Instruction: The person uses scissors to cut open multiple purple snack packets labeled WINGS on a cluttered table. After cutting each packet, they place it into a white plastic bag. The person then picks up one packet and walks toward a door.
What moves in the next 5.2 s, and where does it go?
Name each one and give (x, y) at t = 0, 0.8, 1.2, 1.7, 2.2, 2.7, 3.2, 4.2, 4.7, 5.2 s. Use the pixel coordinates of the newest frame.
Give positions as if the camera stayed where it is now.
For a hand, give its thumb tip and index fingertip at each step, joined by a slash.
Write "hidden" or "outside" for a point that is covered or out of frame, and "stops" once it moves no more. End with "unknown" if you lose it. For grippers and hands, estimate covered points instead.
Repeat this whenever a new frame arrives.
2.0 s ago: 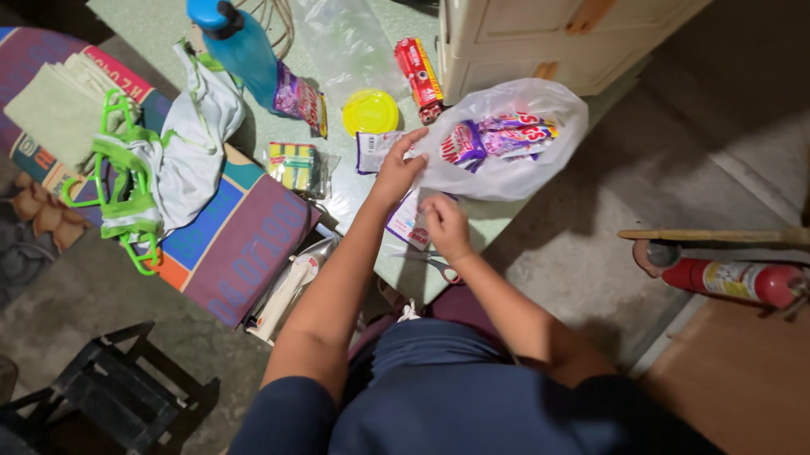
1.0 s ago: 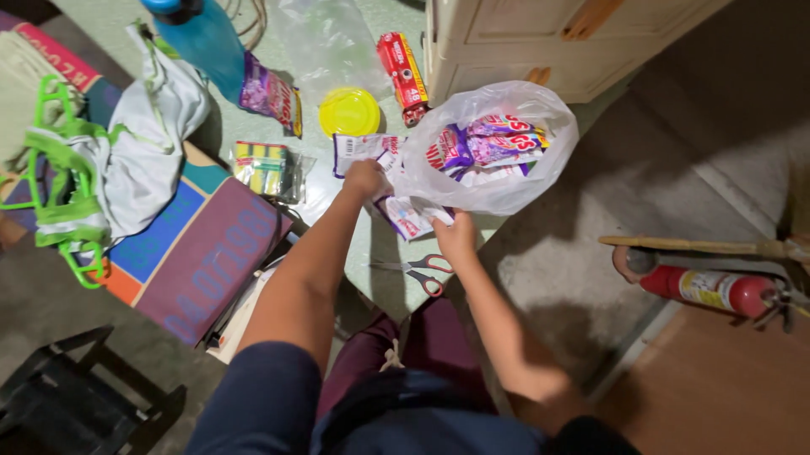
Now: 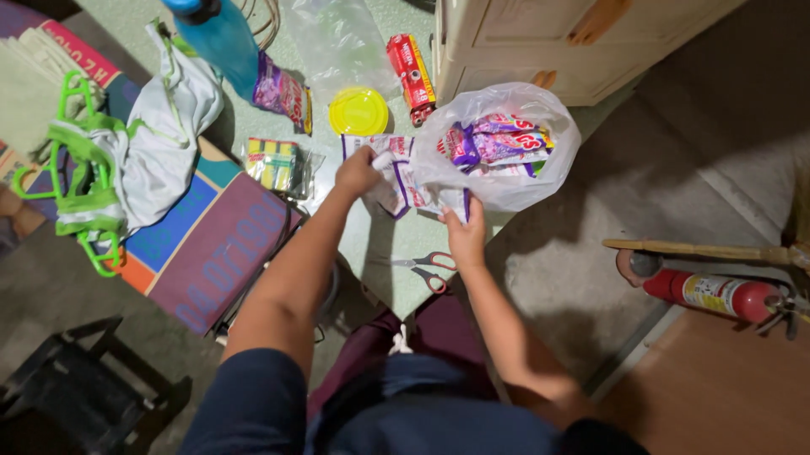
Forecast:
white plastic bag: (500, 147) (500, 147) (500, 147) (500, 147) (500, 147) (502, 142) (493, 137) (483, 135) stops
stack of purple and white WINGS packets: (411, 192) (390, 184) (383, 190) (400, 167) (451, 119) (511, 146) (486, 137) (473, 126) stops
purple WINGS packet: (377, 148) (377, 148) (377, 148) (377, 148) (377, 148) (377, 148) (377, 148) (370, 150) (367, 160) (364, 159)
left hand: (376, 171)/(372, 160) (361, 202)/(348, 187) (338, 199)/(335, 174) (367, 181)/(344, 147) (382, 126)/(391, 110) (443, 149)/(448, 138) (427, 153)/(429, 140) (388, 163)/(387, 153) (385, 159)/(386, 155) (392, 176)/(394, 170)
right hand: (446, 208)/(458, 190) (419, 206)/(423, 189) (411, 213)/(409, 196) (420, 185)/(427, 162) (483, 152)/(517, 121) (537, 165)/(555, 150) (503, 142)/(524, 127) (429, 182)/(425, 170) (430, 162)/(427, 150) (428, 187)/(422, 179)

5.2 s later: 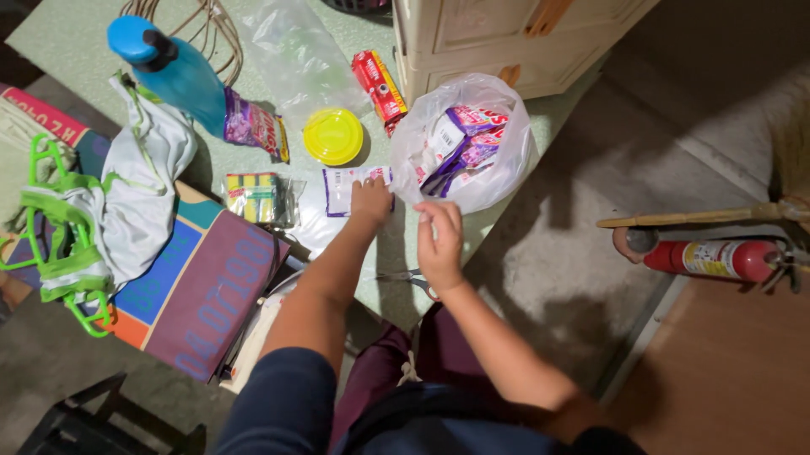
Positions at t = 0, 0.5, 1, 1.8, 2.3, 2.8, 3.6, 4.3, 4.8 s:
white plastic bag: (463, 143) (463, 143) (463, 143) (463, 143) (442, 158) (467, 154) (468, 153) (513, 150) (491, 164)
purple WINGS packet: (354, 190) (372, 188) (368, 289) (380, 303) (531, 221) (469, 190) (590, 172) stops
left hand: (385, 203)/(385, 196) (375, 192)/(370, 188) (337, 207)/(335, 196) (331, 199)/(352, 190) (440, 206)/(390, 169) (433, 189)/(436, 180) (448, 194)/(426, 182) (481, 126)/(487, 129) (461, 143)/(468, 139)
right hand: (425, 216)/(419, 209) (430, 231)/(423, 228) (400, 225)/(416, 189) (393, 248)/(395, 243) (503, 169)/(518, 154) (447, 187)/(444, 181) (522, 171)/(542, 128) (621, 121)/(612, 118) (567, 128)/(577, 115)

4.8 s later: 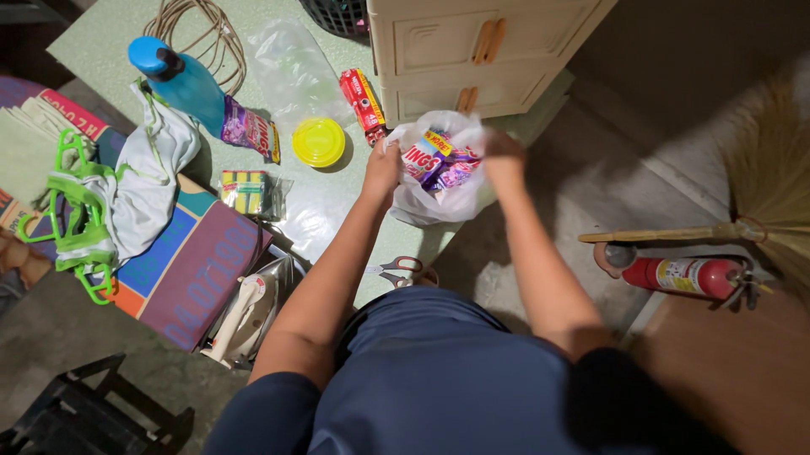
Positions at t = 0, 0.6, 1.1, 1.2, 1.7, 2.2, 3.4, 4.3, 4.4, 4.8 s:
white plastic bag: (439, 168) (463, 146) (480, 126) (479, 129) (458, 150) stops
left hand: (395, 143)/(404, 140) (430, 128)/(438, 129) (431, 126)/(428, 105) (421, 120)/(416, 99) (359, 182)/(347, 157) (294, 179)/(303, 154) (312, 204)/(312, 199) (305, 205)/(309, 197) (293, 195)/(298, 189) (241, 165)/(242, 156)
right hand: (486, 132)/(496, 121) (523, 116)/(523, 111) (454, 129)/(457, 111) (441, 127)/(442, 116) (376, 161)/(360, 139) (362, 192)/(362, 180) (333, 187)/(328, 168) (324, 228)/(321, 210) (313, 206)/(309, 191) (258, 168)/(252, 159)

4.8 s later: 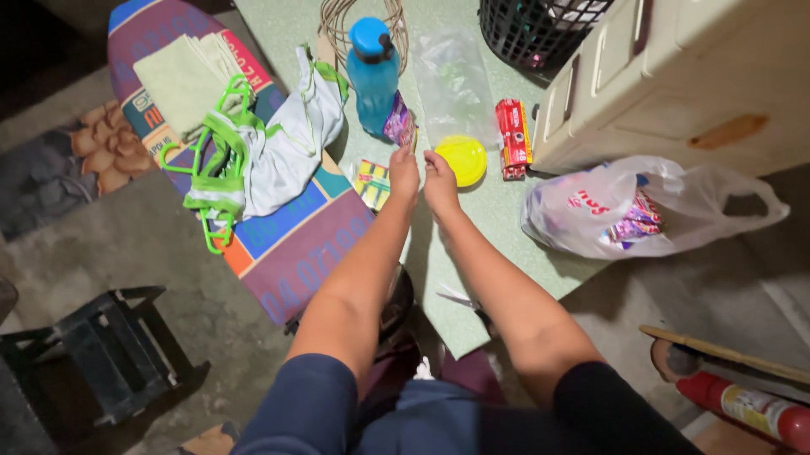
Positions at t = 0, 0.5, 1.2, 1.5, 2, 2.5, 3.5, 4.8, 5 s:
purple WINGS packet: (400, 124) (401, 121) (435, 137) (472, 207) (483, 312) (407, 443) outside outside outside
left hand: (409, 153)/(410, 144) (410, 141)/(413, 131) (429, 181)/(434, 166) (446, 237)/(457, 227) (453, 355)/(468, 338) outside outside outside outside
right hand: (428, 164)/(424, 153) (421, 155)/(417, 145) (473, 176)/(470, 165) (483, 224)/(494, 190) (492, 329)/(483, 309) (443, 453)/(429, 441) outside outside outside

